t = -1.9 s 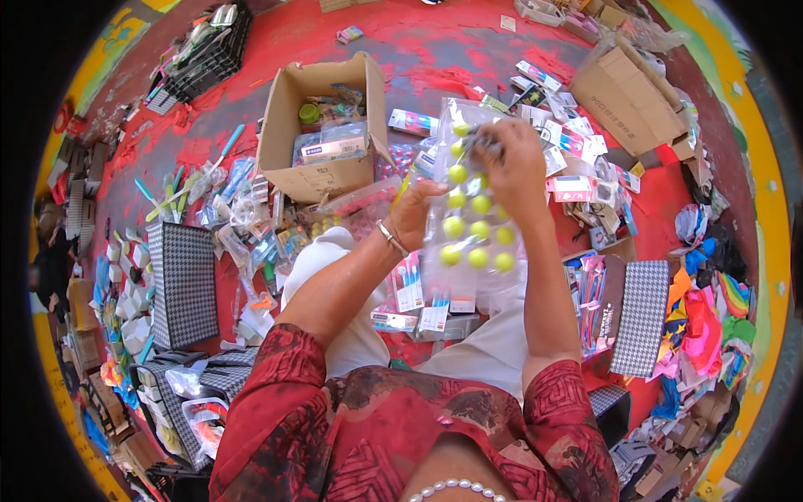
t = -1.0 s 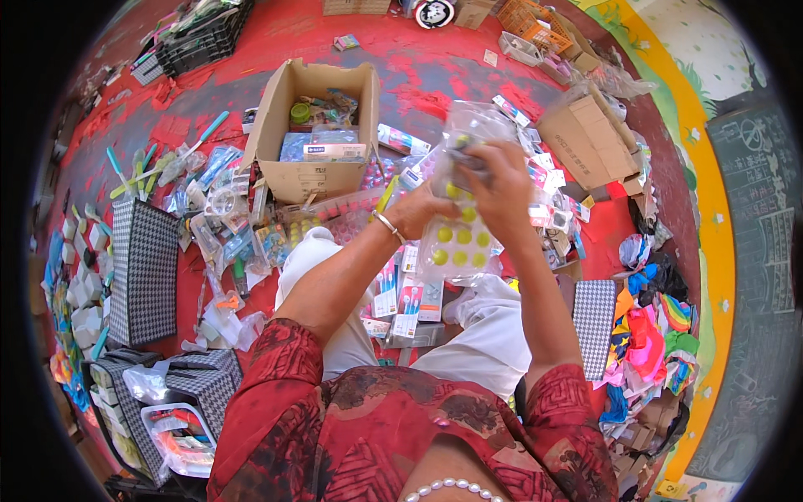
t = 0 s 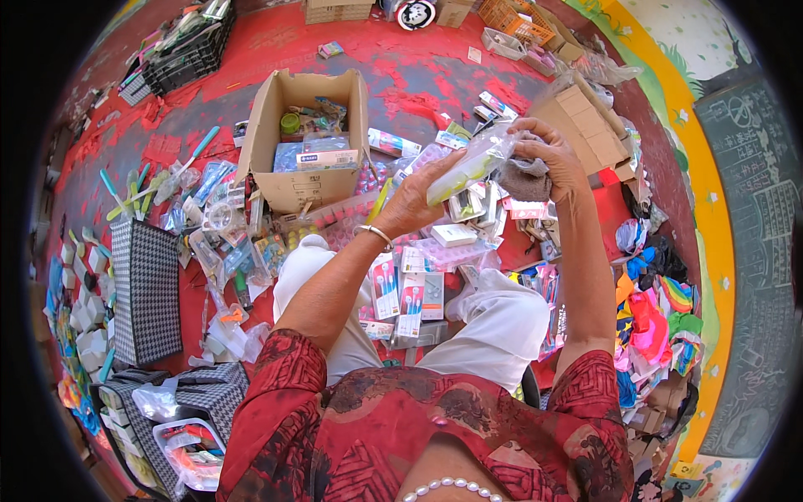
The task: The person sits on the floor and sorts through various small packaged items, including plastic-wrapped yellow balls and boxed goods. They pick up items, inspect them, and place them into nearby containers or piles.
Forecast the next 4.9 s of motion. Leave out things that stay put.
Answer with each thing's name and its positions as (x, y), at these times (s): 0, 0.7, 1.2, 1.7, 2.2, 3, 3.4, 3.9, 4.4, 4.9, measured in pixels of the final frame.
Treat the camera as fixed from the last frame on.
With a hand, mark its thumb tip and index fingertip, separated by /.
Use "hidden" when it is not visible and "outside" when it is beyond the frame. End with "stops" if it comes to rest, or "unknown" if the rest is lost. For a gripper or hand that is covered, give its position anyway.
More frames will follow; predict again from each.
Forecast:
plastic-wrapped clear ice cube tray with yellow-green cups: (474, 163) (459, 186) (438, 217) (443, 233) (449, 238) (442, 234) (449, 197) (452, 204) (454, 206) (435, 186)
gray cleaning cloth: (524, 178) (475, 191) (482, 175) (489, 132) (499, 149) (484, 222) (501, 184) (468, 133) (467, 140) (482, 180)
left hand: (450, 204)/(463, 151) (456, 184)/(457, 151) (441, 173)/(440, 167) (438, 173)/(446, 165) (430, 171)/(437, 165) (413, 157)/(423, 155) (436, 199)/(451, 188) (441, 204)/(452, 190) (440, 204)/(447, 186) (423, 188)/(443, 177)
right hand: (515, 143)/(514, 132) (471, 172)/(477, 171) (479, 147)/(485, 141) (485, 108)/(494, 108) (497, 141)/(504, 142) (471, 194)/(472, 188) (506, 162)/(511, 159) (459, 137)/(468, 130) (464, 144)/(476, 140) (477, 176)/(485, 173)

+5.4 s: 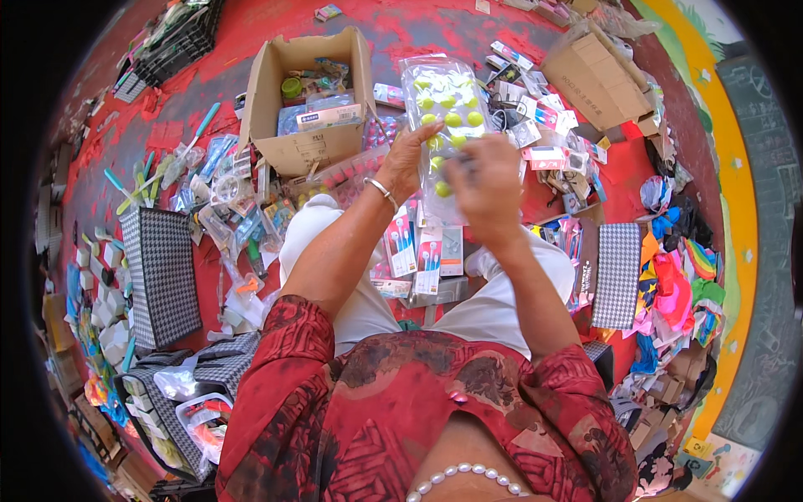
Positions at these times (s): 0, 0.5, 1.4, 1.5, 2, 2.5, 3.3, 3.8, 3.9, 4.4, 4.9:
plastic-wrapped clear ice cube tray with yellow-green cups: (449, 132) (450, 135) (453, 150) (441, 139) (427, 123) (411, 95) (401, 95) (388, 94) (393, 96) (389, 90) (407, 83)
gray cleaning cloth: (460, 168) (457, 122) (458, 71) (435, 96) (521, 169) (478, 155) (477, 120) (471, 153) (520, 125) (478, 187) (489, 165)
left hand: (441, 124)/(445, 118) (432, 112)/(449, 113) (418, 114)/(471, 122) (399, 102)/(452, 100) (381, 96)/(438, 91) (382, 88)/(430, 79) (422, 121)/(429, 106) (412, 111)/(418, 98) (417, 112)/(421, 100) (414, 108)/(416, 96) (427, 112)/(435, 96)
right hand: (460, 166)/(470, 160) (463, 114)/(476, 113) (450, 63)/(458, 59) (421, 106)/(428, 98) (495, 163)/(515, 141) (474, 164)/(472, 125) (463, 110)/(472, 104) (472, 129)/(479, 129) (518, 97)/(523, 101) (478, 149)/(475, 158) (490, 124)/(486, 123)

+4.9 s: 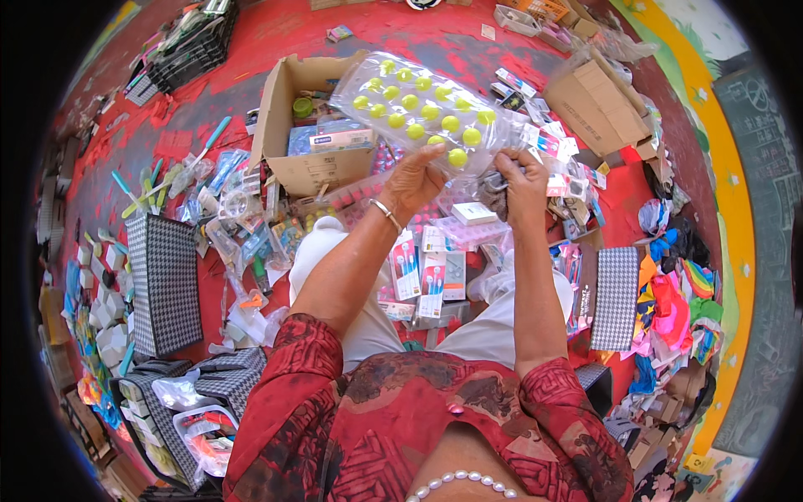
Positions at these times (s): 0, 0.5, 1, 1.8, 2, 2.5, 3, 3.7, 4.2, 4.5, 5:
plastic-wrapped clear ice cube tray with yellow-green cups: (422, 113) (420, 124) (453, 115) (466, 140) (449, 135) (423, 130) (417, 117) (420, 123) (424, 124) (429, 126) (439, 122)
gray cleaning cloth: (497, 195) (508, 174) (388, 198) (508, 168) (500, 173) (535, 187) (466, 216) (475, 239) (531, 214) (451, 179) (527, 155)
left hand: (441, 143)/(447, 127) (396, 120)/(437, 114) (392, 131)/(442, 118) (418, 147)/(463, 136) (414, 135)/(458, 129) (382, 122)/(426, 108) (390, 132)/(420, 116) (379, 134)/(411, 115) (426, 155)/(433, 141) (425, 152)/(438, 140) (433, 164)/(445, 141)
right hand: (499, 155)/(495, 154) (460, 201)/(453, 187) (411, 191)/(404, 169) (519, 172)/(515, 164) (500, 165)/(500, 157) (534, 181)/(537, 177) (478, 181)/(459, 189) (481, 202)/(469, 208) (552, 191)/(542, 190) (454, 197)/(452, 190) (530, 143)/(536, 136)

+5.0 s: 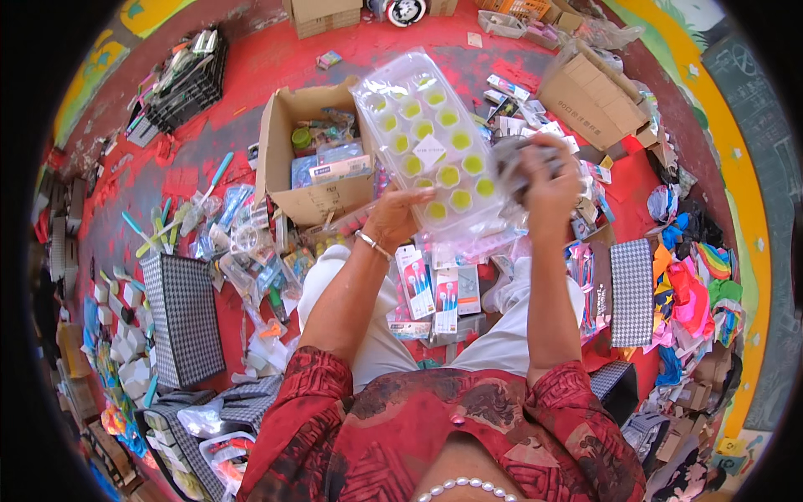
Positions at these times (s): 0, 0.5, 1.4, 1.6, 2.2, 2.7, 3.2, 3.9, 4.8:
plastic-wrapped clear ice cube tray with yellow-green cups: (428, 144) (446, 185) (460, 173) (478, 170) (475, 214) (491, 219) (484, 207) (483, 208) (495, 200)
gray cleaning cloth: (517, 167) (487, 87) (550, 122) (418, 191) (513, 155) (570, 162) (523, 122) (536, 110) (563, 190)
left hand: (426, 187)/(437, 162) (413, 211)/(447, 194) (446, 193)/(450, 179) (457, 222)/(454, 176) (463, 239)/(471, 178) (456, 248)/(474, 196) (464, 235)/(474, 190) (454, 247)/(464, 183) (453, 250)/(458, 187)
right hand: (518, 154)/(524, 145) (495, 69)/(502, 59) (562, 108)/(564, 105) (428, 169)/(423, 161) (491, 130)/(494, 113) (545, 144)/(537, 141) (527, 102)/(533, 100) (537, 106)/(541, 102) (552, 138)/(553, 152)

